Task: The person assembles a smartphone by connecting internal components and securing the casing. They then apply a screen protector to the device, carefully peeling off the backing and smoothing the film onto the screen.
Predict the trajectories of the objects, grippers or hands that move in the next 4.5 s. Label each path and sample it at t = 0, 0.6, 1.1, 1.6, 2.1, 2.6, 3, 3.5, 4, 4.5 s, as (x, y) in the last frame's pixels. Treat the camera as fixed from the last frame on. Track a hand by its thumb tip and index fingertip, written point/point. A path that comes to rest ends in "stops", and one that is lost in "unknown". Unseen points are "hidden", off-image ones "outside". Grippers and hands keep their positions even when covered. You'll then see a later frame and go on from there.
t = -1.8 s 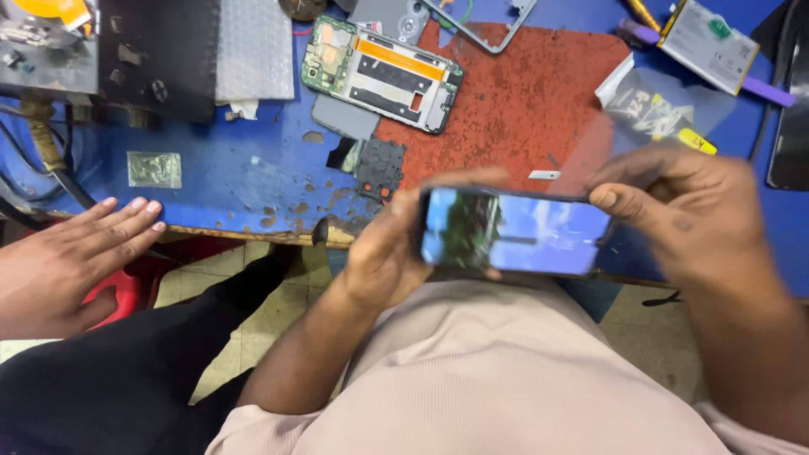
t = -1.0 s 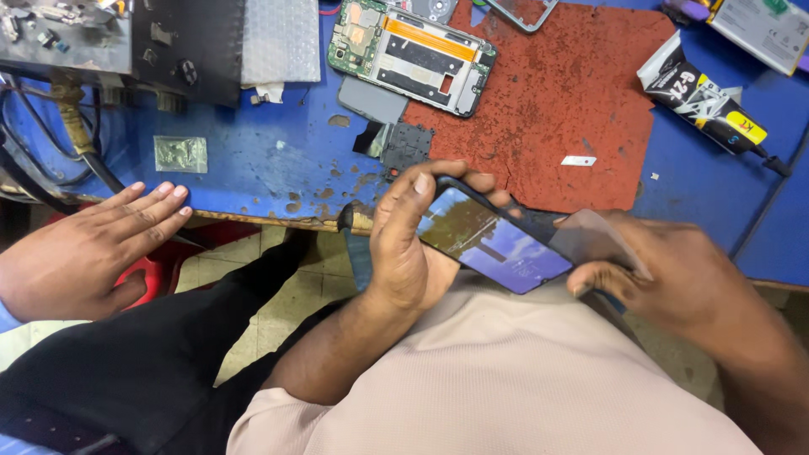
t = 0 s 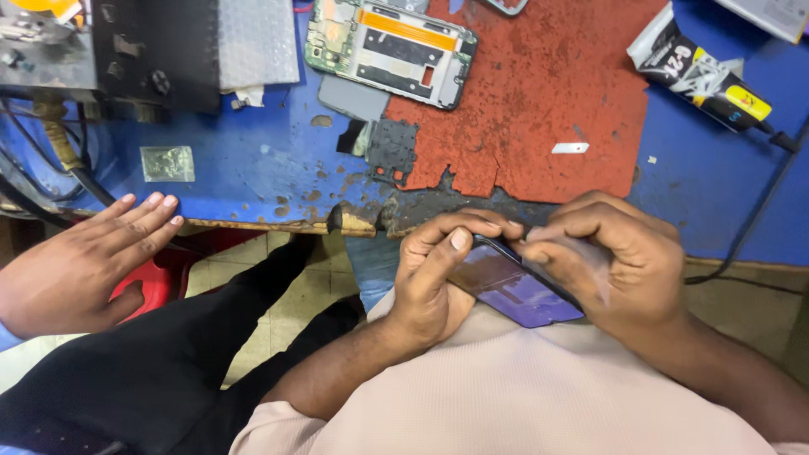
clear plastic sheet: (571, 255) (568, 241) (574, 258) (575, 249) (578, 262) (580, 258) (562, 261) (566, 255) (565, 257) (576, 216)
left hand: (462, 234)/(489, 231) (470, 235)/(488, 233) (467, 235)/(485, 232) (476, 244)/(490, 243) (483, 250)/(497, 251) (486, 251)/(500, 252) (484, 255)/(500, 257) (476, 245)/(490, 246) (488, 253)/(501, 256) (488, 254)/(503, 254)
right hand: (530, 249)/(546, 235) (527, 258)/(531, 237) (538, 280)/(544, 255) (531, 266)/(534, 244) (535, 265)/(556, 265) (530, 266)/(550, 260) (531, 267)/(560, 269) (538, 284)/(545, 253) (527, 258)/(550, 257) (530, 251)/(557, 209)

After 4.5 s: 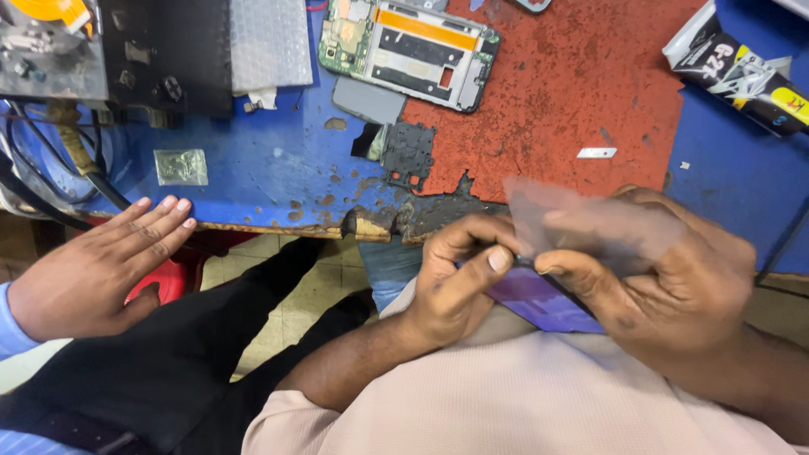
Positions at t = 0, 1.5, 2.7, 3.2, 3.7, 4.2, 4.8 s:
blue smartphone: (541, 297) (564, 221) (544, 119) (598, 136) (586, 132) (572, 125) (562, 198)
clear plastic sheet: (592, 225) (594, 110) (767, 74) (767, 74) (767, 74) (767, 74) outside
left hand: (500, 259)/(516, 258) (498, 202)/(580, 227) (538, 209)/(531, 101) (590, 226)/(568, 103) (576, 229)/(557, 104) (549, 216)/(544, 102) (504, 204)/(576, 194)
right hand: (544, 257)/(572, 215) (623, 229)/(610, 134) (589, 231)/(630, 151) (552, 215)/(590, 144) (551, 216)/(590, 165) (552, 216)/(597, 147) (803, 102)/outside

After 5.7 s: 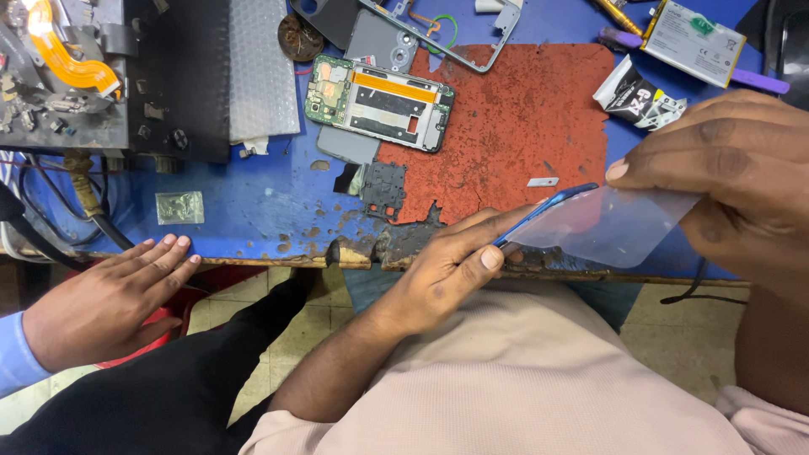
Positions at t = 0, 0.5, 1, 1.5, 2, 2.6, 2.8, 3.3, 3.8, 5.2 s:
blue smartphone: (541, 215) (539, 218) (539, 244) (535, 250) (521, 252) (508, 289) (504, 286) (497, 284) (503, 280) (512, 268)
clear plastic sheet: (607, 225) (599, 262) (615, 255) (554, 256) (501, 195) (467, 262) (471, 273) (494, 285) (504, 282) (517, 285)
left hand: (498, 253)/(533, 207) (498, 257)/(533, 208) (516, 271)/(542, 214) (501, 271)/(537, 235) (466, 252)/(524, 234) (464, 284)/(488, 267) (456, 292)/(477, 271) (450, 308)/(471, 279) (459, 301)/(457, 282) (474, 317)/(468, 278)
right hand: (650, 170)/(624, 173) (639, 199)/(617, 192) (662, 199)/(621, 199) (644, 234)/(561, 205) (574, 268)/(533, 166) (548, 298)/(546, 241) (534, 312)/(527, 266) (532, 309)/(527, 265) (546, 301)/(544, 255) (550, 307)/(545, 256)

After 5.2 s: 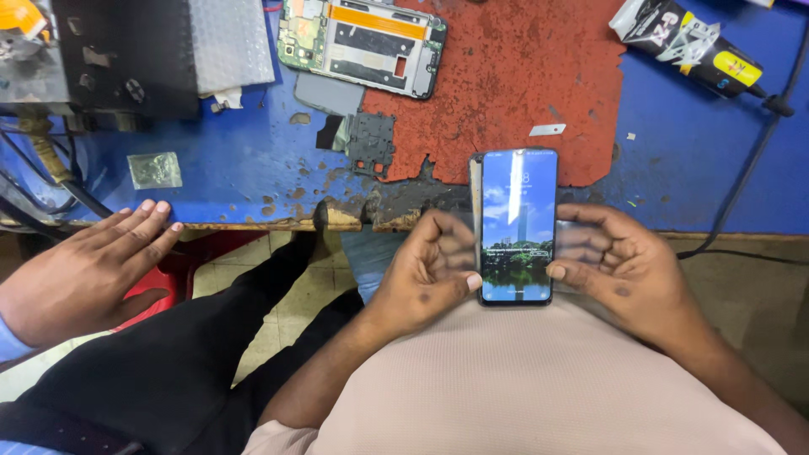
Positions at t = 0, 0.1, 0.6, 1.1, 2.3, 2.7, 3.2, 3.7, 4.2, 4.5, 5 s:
blue smartphone: (517, 227) (517, 214) (525, 161) (455, 131) (506, 128) (488, 146) (506, 148) (520, 150) (476, 118) (479, 106) (491, 108)
clear plastic sheet: (521, 244) (521, 233) (592, 182) (714, 23) (702, 34) stops
left hand: (475, 280)/(469, 238) (467, 267)/(462, 206) (448, 168)/(493, 112) (381, 124)/(463, 89) (503, 202)/(449, 65) (503, 204)/(420, 74) (516, 201)/(437, 96) (508, 202)/(471, 139) (489, 201)/(438, 150) (485, 203)/(443, 153) (499, 206)/(465, 150)
right hand: (557, 268)/(553, 214) (562, 259)/(560, 201) (606, 155)/(602, 117) (761, 59)/(802, 20) (535, 194)/(576, 86) (590, 189)/(706, 53) (662, 169)/(758, 40) (721, 139)/(797, 15) outside outside outside

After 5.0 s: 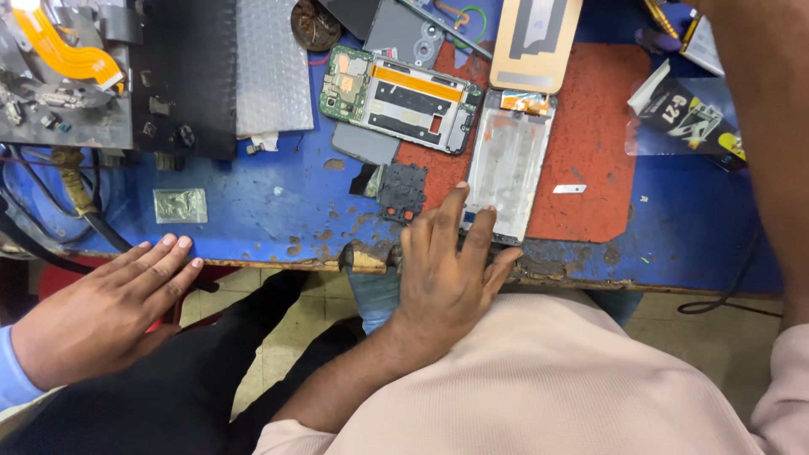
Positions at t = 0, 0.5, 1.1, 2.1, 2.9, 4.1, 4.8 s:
small metal blade: (569, 188) (569, 188) (574, 193) (511, 99) (509, 105) (510, 103) (516, 99)
left hand: (518, 257)/(492, 207) (517, 253)/(495, 207) (468, 221)/(472, 198) (514, 255)/(506, 195) (517, 254)/(507, 192) (521, 249)/(514, 182) (518, 256)/(511, 194)
right hand: (602, 36)/(597, 24) (613, 79)/(612, 65) (584, 201)/(593, 189) (536, 108)/(530, 99) (534, 113)/(530, 107) (539, 118)/(531, 108) (541, 113)/(533, 107)

